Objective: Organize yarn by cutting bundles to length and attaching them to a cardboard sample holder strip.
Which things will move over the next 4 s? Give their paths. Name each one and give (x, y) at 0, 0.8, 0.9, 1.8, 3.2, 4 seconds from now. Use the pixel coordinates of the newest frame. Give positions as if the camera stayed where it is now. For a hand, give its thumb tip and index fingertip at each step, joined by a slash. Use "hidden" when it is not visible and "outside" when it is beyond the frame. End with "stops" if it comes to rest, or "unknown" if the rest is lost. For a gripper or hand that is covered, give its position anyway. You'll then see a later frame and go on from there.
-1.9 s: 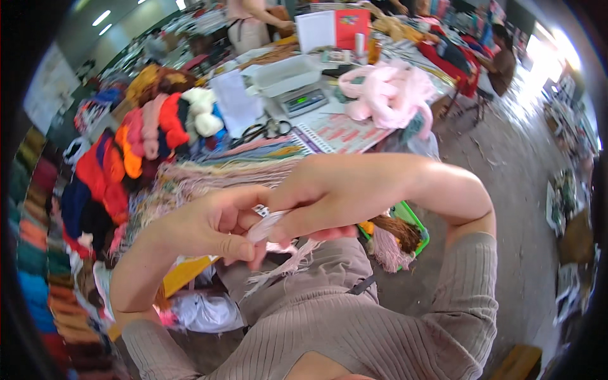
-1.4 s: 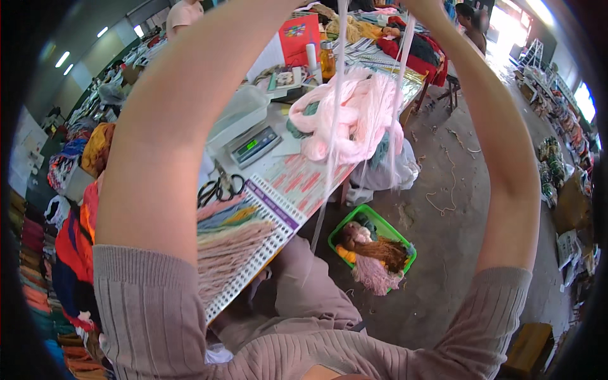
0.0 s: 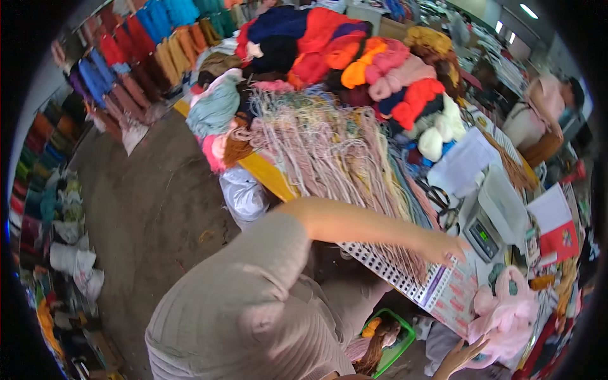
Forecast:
pale pink yarn skein: (217, 84) (217, 84) (217, 84) (197, 56) (299, 33) (299, 33)
blue-green yarn skein: (214, 107) (201, 115) (202, 115) (207, 114) (207, 114) (214, 110)
left hand: (447, 269)/(463, 263) (242, 105)/(238, 94) (240, 102)/(237, 93) (173, 9)/(174, 6) (275, 34)/(278, 32) (233, 107)/(231, 93)
right hand: (467, 337)/(487, 335) (429, 286)/(445, 266) (429, 285)/(443, 264) (399, 304)/(409, 285) (358, 325)/(367, 315) (336, 305)/(340, 294)

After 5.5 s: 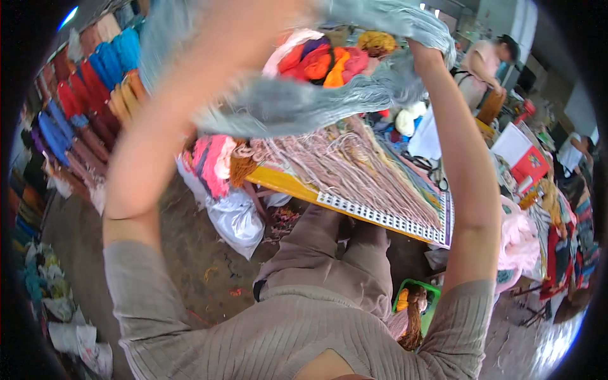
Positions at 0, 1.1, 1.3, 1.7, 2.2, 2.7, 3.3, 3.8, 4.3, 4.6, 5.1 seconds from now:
blue-green yarn skein: (313, 103) (548, 281) (524, 279) (512, 280) (493, 266) (479, 268) (378, 279) (381, 274) (375, 255) (379, 258) (388, 259)
large black scissors: (440, 175) (440, 175) (440, 175) (440, 175) (440, 175) (440, 175) (440, 175) (440, 170) (428, 273) (389, 284) (390, 271)
left hand: outside (485, 233)/(485, 222) (480, 291)/(484, 287) (499, 281)/(506, 273) (485, 258)/(486, 252) (468, 264)/(472, 254) (372, 265)/(366, 282) (369, 252)/(364, 276) (363, 218)/(359, 249) (366, 235)/(357, 253) (376, 254)/(363, 260)

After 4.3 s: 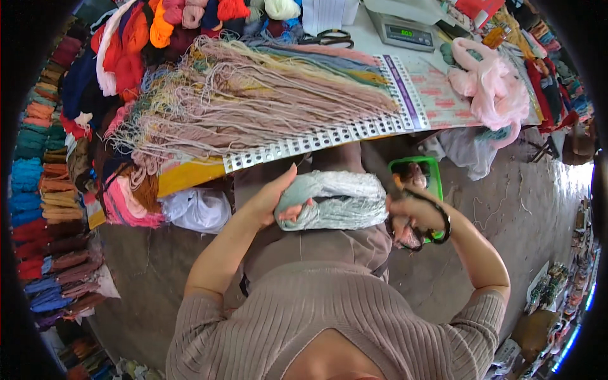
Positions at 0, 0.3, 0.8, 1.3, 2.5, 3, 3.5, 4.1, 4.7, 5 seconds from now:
blue-green yarn skein: (333, 199) (339, 204) (351, 199) (352, 201) (257, 212) (257, 215) (272, 221) (255, 224) (255, 219) (253, 224)
large black scissors: (410, 207) (365, 233) (358, 223) (372, 223) (406, 202) (401, 207) (441, 209) (377, 233) (317, 232) (283, 240)
left hand: (291, 165)/(309, 205) (305, 190)/(307, 215) (328, 209)/(318, 219) (337, 200)/(321, 212) (83, 251)/(87, 261) (89, 247)/(92, 256) (104, 230)/(106, 239) (114, 246)/(115, 249) (170, 227)/(172, 219) (169, 232)/(171, 222)
right hand: (394, 205)/(390, 214) (365, 250)/(353, 244) (349, 229)/(351, 230) (362, 232)/(365, 240) (402, 206)/(407, 197) (397, 211)/(401, 204) (439, 190)/(434, 198) (380, 231)/(376, 225) (324, 233)/(323, 224) (296, 242)/(295, 231)

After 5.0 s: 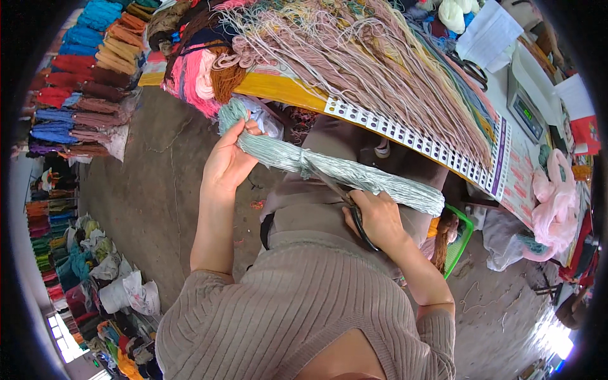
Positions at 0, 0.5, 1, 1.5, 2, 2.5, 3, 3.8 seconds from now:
blue-green yarn skein: (328, 169) (330, 166) (336, 177) (310, 151) (355, 196) (331, 156) (192, 157) (261, 153)
large black scissors: (351, 202) (408, 175) (498, 95) stops
left hand: (241, 122)/(248, 114) (238, 121)/(251, 120) (207, 125)/(227, 125) (134, 115)/(156, 107) (227, 119)/(228, 107) (290, 138)/(320, 175) (218, 176)/(196, 115) (267, 154)/(278, 168)
right hand: (350, 210)/(357, 201) (387, 176)/(390, 178) (494, 97)/(501, 102) (413, 203)/(412, 171) (396, 222)/(383, 238) (419, 205)/(413, 180) (228, 192)/(231, 151) (302, 179)/(303, 187)

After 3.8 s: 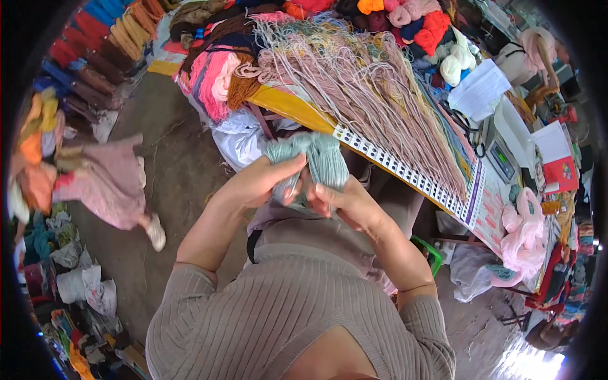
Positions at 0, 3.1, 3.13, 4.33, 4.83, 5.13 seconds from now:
blue-green yarn skein: (290, 157) (274, 172) (279, 174) (331, 166) (329, 159) (321, 151)
blue-green cut yarn bundle: (329, 161) (527, 247) (529, 226) stops
left hand: (298, 157)/(302, 172) (252, 148)/(257, 140) (265, 151)/(268, 139) (346, 149)/(368, 159) (352, 154)/(372, 166) (340, 142)/(357, 150)
right hand: (322, 185)/(318, 195) (519, 193)/(521, 191) (517, 191)/(519, 188) (373, 183)/(363, 188) (359, 180)/(358, 178) (357, 182)/(355, 183)

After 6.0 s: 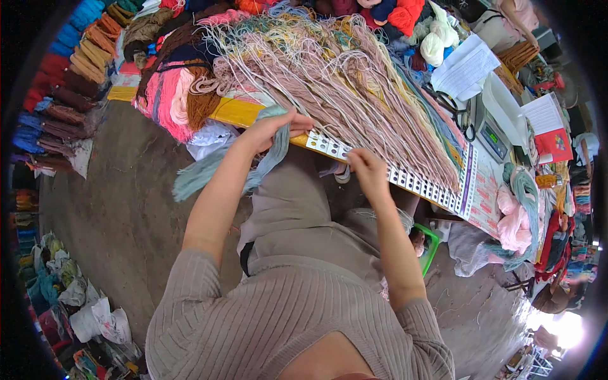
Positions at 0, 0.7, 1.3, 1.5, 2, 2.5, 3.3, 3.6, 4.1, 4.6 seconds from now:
blue-green yarn skein: (271, 128) (273, 138) (260, 128) (265, 126) (287, 138) (181, 100) (288, 158) (287, 161) (278, 152) (218, 160)
thin blue-green yarn strands: (337, 145) (316, 149) (313, 146) (311, 145) (308, 141) (248, 111) stops
thin blue-green yarn strands: hidden hidden hidden hidden hidden hidden hidden (307, 156) (312, 158) (384, 193)
left hand: (286, 106)/(303, 117) (297, 143)/(303, 141) (288, 130)/(290, 139) (288, 127)/(290, 136) (303, 144)/(302, 148) (188, 83)/(191, 84) (301, 141)/(322, 148) (292, 133)/(316, 137) (288, 131)/(310, 136) (166, 134)/(181, 121)
right hand: (354, 158)/(355, 156) (319, 143)/(317, 146) (311, 143)/(319, 140) (312, 144)/(320, 142) (312, 143)/(316, 143) (302, 149)/(313, 140) (308, 165)/(305, 167) (321, 163)/(316, 167) (322, 167)/(317, 172) (497, 229)/(490, 229)

